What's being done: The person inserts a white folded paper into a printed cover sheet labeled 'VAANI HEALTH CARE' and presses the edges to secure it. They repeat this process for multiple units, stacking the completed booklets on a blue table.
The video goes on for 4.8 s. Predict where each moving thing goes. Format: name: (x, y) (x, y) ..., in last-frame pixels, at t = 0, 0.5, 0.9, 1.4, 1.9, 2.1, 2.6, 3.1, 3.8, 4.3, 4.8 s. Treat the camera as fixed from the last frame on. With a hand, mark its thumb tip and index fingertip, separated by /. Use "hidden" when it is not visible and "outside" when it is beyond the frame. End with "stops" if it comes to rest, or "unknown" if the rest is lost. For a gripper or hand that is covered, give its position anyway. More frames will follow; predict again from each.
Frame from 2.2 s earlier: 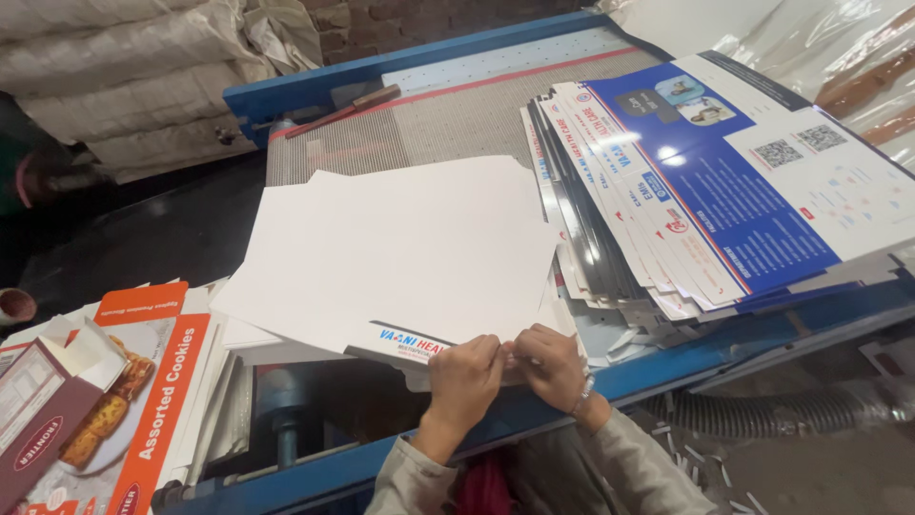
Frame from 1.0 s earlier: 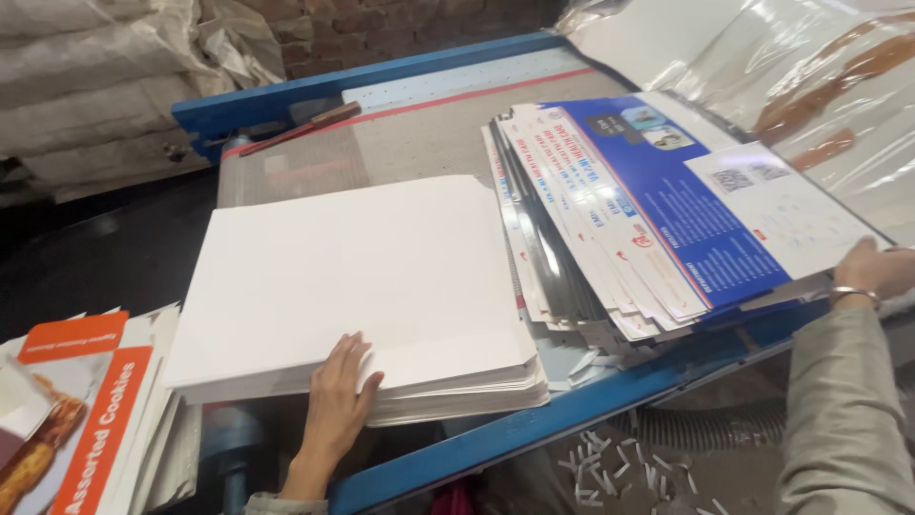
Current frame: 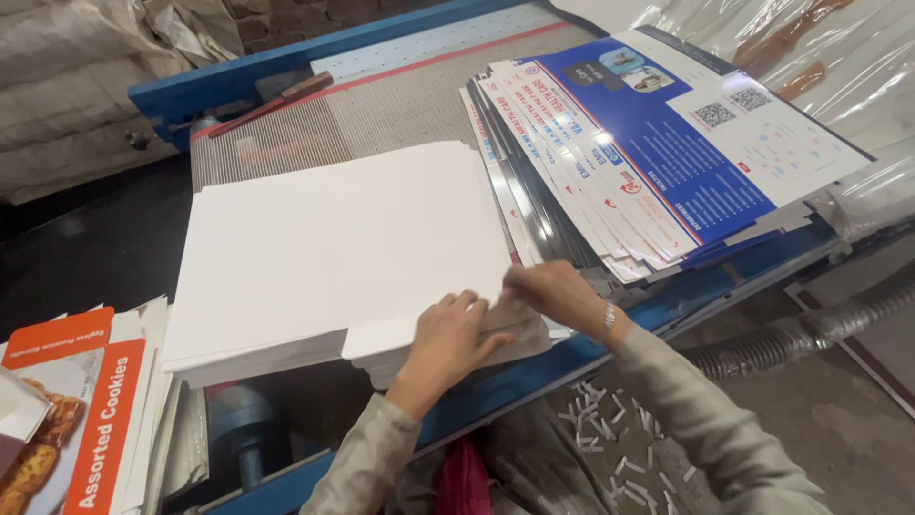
printed blue and white card folder: (347, 250) (331, 248) (321, 247) (316, 247) (322, 242) (323, 243) (310, 248) (304, 255) (333, 240) (336, 222) (343, 210)
left hand: (503, 337)/(476, 309) (469, 296)/(464, 287) (470, 300)/(469, 290) (470, 307)/(473, 292) (468, 300)/(472, 287) (468, 300)/(471, 288) (461, 293)/(451, 294) (460, 296)/(449, 294) (383, 278)/(375, 254) (405, 282)/(405, 247) (405, 276)/(410, 248)
right hand: (510, 295)/(507, 284) (485, 286)/(478, 274) (476, 290)/(474, 279) (476, 292)/(475, 285) (476, 289)/(479, 280) (480, 288)/(486, 281) (609, 339)/(609, 322) (475, 299)/(477, 295) (503, 266)/(508, 267) (427, 289)/(420, 256) (424, 258)/(414, 214)

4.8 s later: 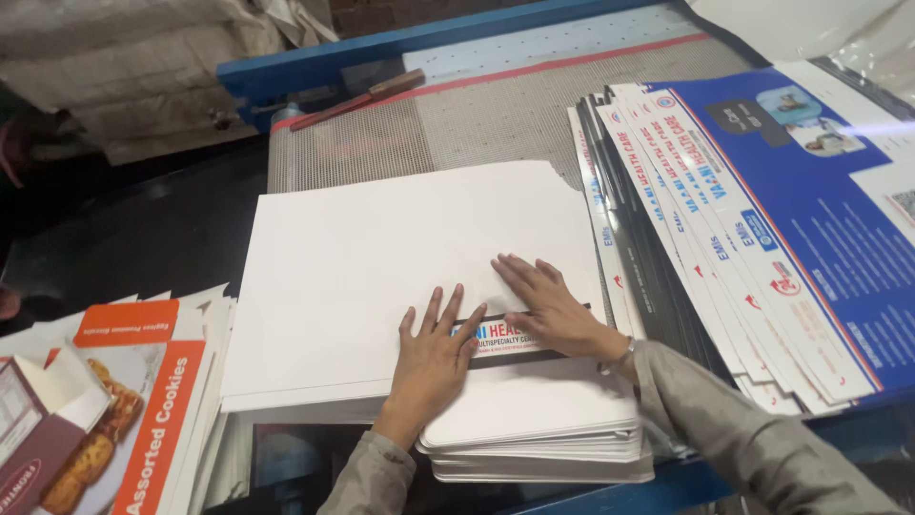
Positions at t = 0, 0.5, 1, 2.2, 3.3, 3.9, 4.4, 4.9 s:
printed blue and white card folder: (417, 279) (409, 288) (404, 294) (404, 287) (434, 445) (429, 481) outside (440, 491)
left hand: (475, 342)/(484, 306) (472, 338)/(480, 304) (477, 339)/(482, 304) (547, 310)/(542, 271) outside/(570, 488) outside outside outside
right hand: (501, 324)/(494, 265) (596, 309)/(604, 309) (591, 315)/(600, 313) (568, 272)/(579, 212) outside/(588, 492) outside outside outside

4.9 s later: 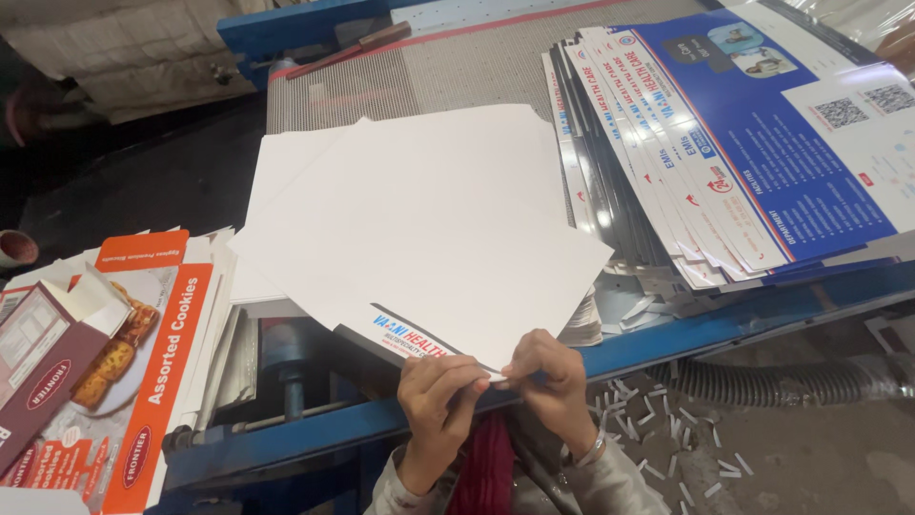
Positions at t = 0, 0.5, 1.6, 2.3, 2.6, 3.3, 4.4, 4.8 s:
printed blue and white card folder: (417, 246) (428, 228) (455, 171) hidden hidden (791, 131) stops
printed blue and white card folder: hidden hidden (405, 215) (405, 215) (405, 215) (405, 215) (393, 202) (394, 194)
left hand: (487, 374)/(481, 375) (485, 382)/(476, 371) (471, 408)/(434, 337) (446, 345)/(417, 305) (464, 345)/(434, 300) (515, 348)/(470, 291) (544, 275)/(542, 266) (543, 273)/(544, 264)
right hand: (513, 381)/(510, 374) (502, 373)/(511, 357) (698, 226)/(692, 234) unknown

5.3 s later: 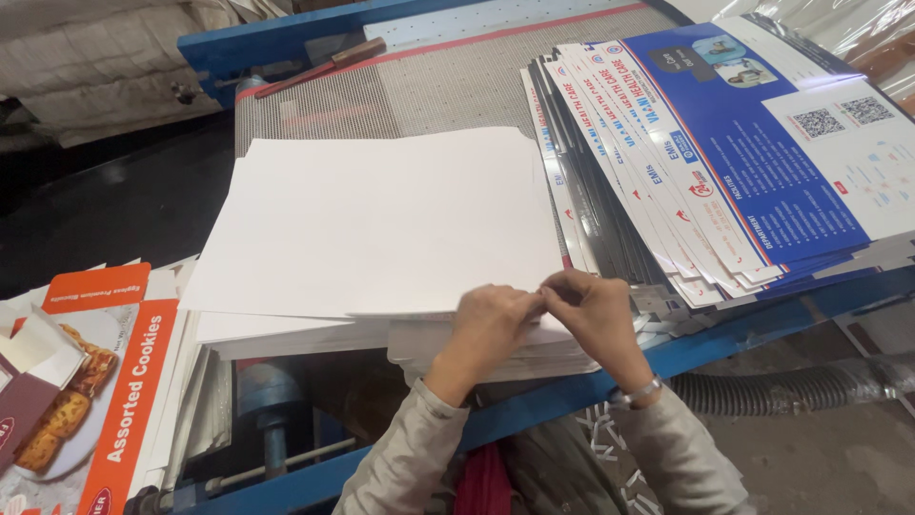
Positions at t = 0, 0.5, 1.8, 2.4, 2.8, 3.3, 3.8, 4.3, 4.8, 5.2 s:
printed blue and white card folder: (379, 226) (379, 228) (373, 229) (353, 233) (355, 235) (368, 231) (373, 226) (373, 210) (375, 197) (382, 211)
left hand: (535, 310)/(537, 304) (529, 302)/(533, 296) (530, 296)/(531, 291) (521, 288)/(521, 284) (521, 287)/(514, 283) (507, 287)/(502, 272) (439, 267)/(434, 235) (448, 266)/(442, 235) (483, 249)/(477, 212) (478, 253)/(470, 215)
right hand: (544, 292)/(544, 286) (542, 297)/(539, 282) (536, 293)/(538, 287) (612, 307)/(618, 307) (589, 328)/(591, 313) (528, 294)/(531, 288) (548, 276)/(546, 277) (462, 271)/(448, 232) (484, 226)/(471, 184) (481, 239)/(463, 190)

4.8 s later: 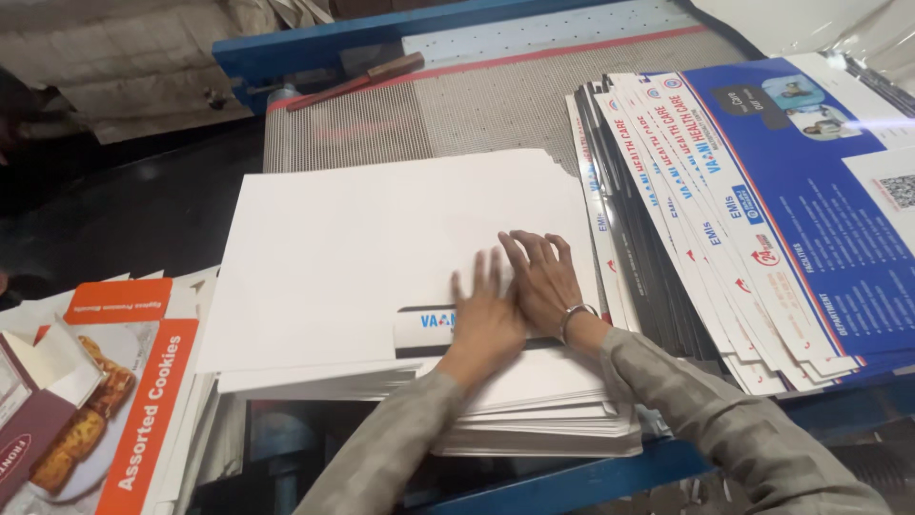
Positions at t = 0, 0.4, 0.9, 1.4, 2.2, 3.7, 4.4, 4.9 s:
printed blue and white card folder: (400, 257) (408, 272) (401, 274) (393, 278) (391, 387) (596, 141) (869, 203) (825, 228)
left hand: (516, 308)/(512, 265) (509, 308)/(503, 265) (470, 297)/(449, 263) (489, 307)/(474, 271) (487, 413)/(478, 377) (412, 392)/(379, 357) (471, 377)/(447, 350) (488, 380)/(463, 363)
right hand: (518, 280)/(507, 234) (513, 293)/(498, 242) (512, 275)/(499, 236) (500, 262)/(492, 235) (560, 460)/(557, 448) (871, 241)/(873, 245) outside (905, 255)/outside

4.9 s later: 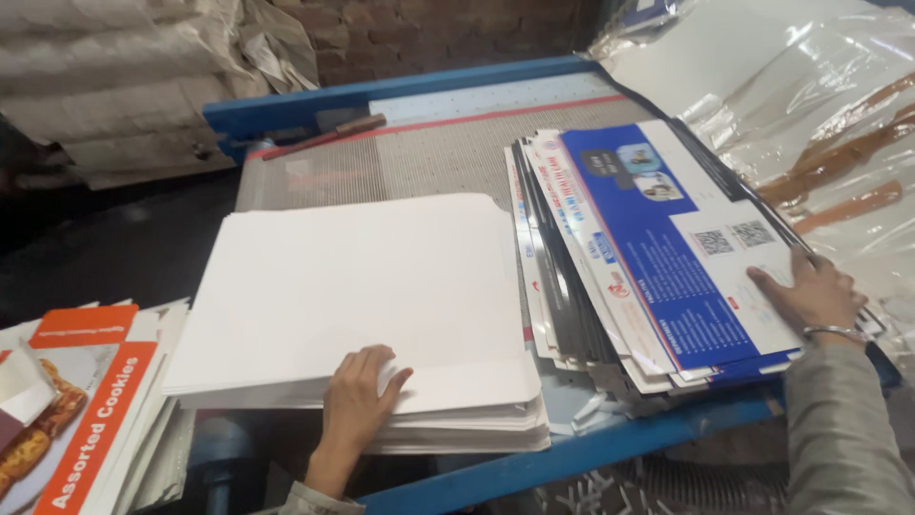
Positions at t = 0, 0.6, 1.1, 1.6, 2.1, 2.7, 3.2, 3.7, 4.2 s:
printed blue and white card folder: (357, 300) (357, 300) (345, 292) (347, 286) (343, 285) (347, 283) (345, 283) (328, 277) (328, 280)
left hand: (408, 370)/(390, 357) (446, 424)/(415, 366) (490, 376)/(477, 362) (478, 361)/(482, 355) (479, 367)/(487, 360) (481, 365)/(490, 356) (483, 366)/(489, 358) (472, 348)/(467, 346) (471, 349)/(466, 348)
right hand: (751, 273)/(795, 244) (538, 404)/(527, 332) (505, 352)/(512, 353) (505, 358)/(504, 348) (495, 360)/(496, 349) (500, 358)/(500, 349) (499, 354)/(503, 350) (575, 432)/(581, 419) (480, 367)/(486, 359)

